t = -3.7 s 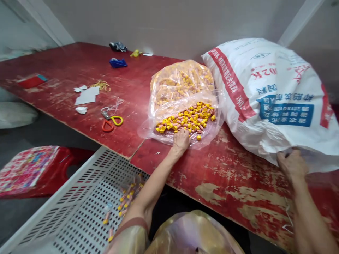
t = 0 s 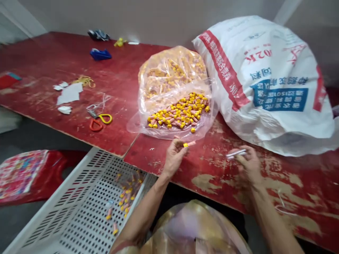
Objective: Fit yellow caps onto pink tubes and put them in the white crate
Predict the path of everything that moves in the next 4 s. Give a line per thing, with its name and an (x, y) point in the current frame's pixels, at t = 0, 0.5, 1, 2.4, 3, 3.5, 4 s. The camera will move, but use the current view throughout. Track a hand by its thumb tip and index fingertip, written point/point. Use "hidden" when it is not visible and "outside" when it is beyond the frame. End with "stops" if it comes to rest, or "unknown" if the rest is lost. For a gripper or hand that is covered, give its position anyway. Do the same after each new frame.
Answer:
yellow cap with pink stem: (189, 144) (206, 160) hidden hidden hidden hidden hidden
clear plastic tube: (236, 153) (214, 162) hidden hidden hidden hidden hidden
yellow cap with pink stem: hidden hidden hidden hidden (212, 151) (223, 166) (206, 171)
left hand: (188, 147)/(186, 143) (205, 161)/(204, 158) (199, 164)/(202, 164) (179, 127)/(182, 126) (212, 152)/(209, 150) (225, 166)/(219, 164) (200, 151)/(206, 154)
right hand: (239, 156)/(244, 149) (214, 167)/(210, 159) (200, 169)/(197, 165) (262, 123)/(265, 122) (284, 150)/(291, 147) (230, 169)/(232, 165) (209, 174)/(210, 170)

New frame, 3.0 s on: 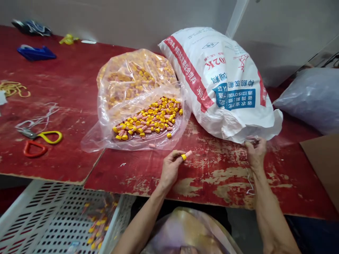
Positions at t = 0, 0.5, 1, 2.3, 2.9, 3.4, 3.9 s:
yellow cap with pink stem: (186, 155) (198, 168) (183, 177) hidden hidden hidden hidden
yellow cap with pink stem: hidden hidden hidden hidden hidden (139, 144) (181, 164)
left hand: (186, 156)/(184, 154) (199, 168)/(194, 166) (174, 157)/(181, 158) (93, 182)/(99, 180) (123, 135)/(122, 136) (142, 148)/(142, 141) (179, 167)/(179, 163)
right hand: (245, 141)/(249, 137) (205, 169)/(207, 164) (186, 180)/(187, 175) unknown

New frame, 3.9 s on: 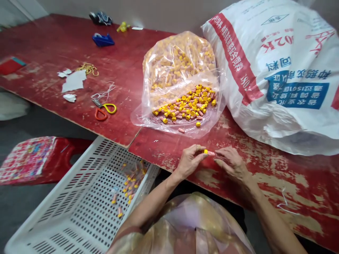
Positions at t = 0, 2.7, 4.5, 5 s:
left hand: (207, 154)/(207, 151) (160, 122)/(162, 120) (132, 163)/(134, 164) (150, 135)/(151, 132)
right hand: (219, 159)/(217, 152) (292, 133)/(302, 128) unknown

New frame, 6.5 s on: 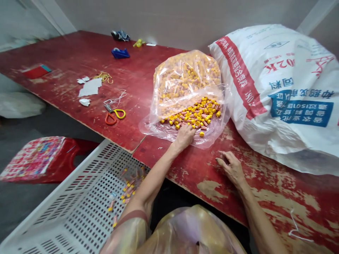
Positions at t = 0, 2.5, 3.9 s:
left hand: (195, 134)/(197, 135) (177, 128)/(177, 124) (188, 131)/(185, 133)
right hand: (218, 158)/(218, 153) (297, 147)/(301, 142) (199, 144)/(200, 140)

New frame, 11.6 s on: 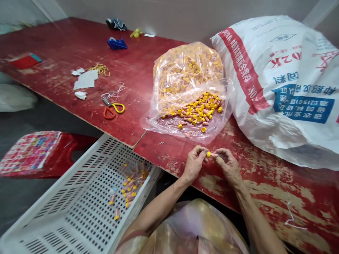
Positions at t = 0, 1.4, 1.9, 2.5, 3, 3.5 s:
yellow cap with pink stem: (211, 154) (129, 174) hidden hidden hidden hidden
yellow cap with pink stem: hidden hidden hidden (210, 151) (213, 165) (197, 178)
clear plastic tube: hidden hidden hidden (236, 161) (220, 168) hidden
left hand: (208, 151)/(207, 151) (134, 174)/(133, 174) (178, 129)/(180, 128) (207, 150)/(205, 149) (212, 163)/(207, 164) (202, 148)/(207, 161)

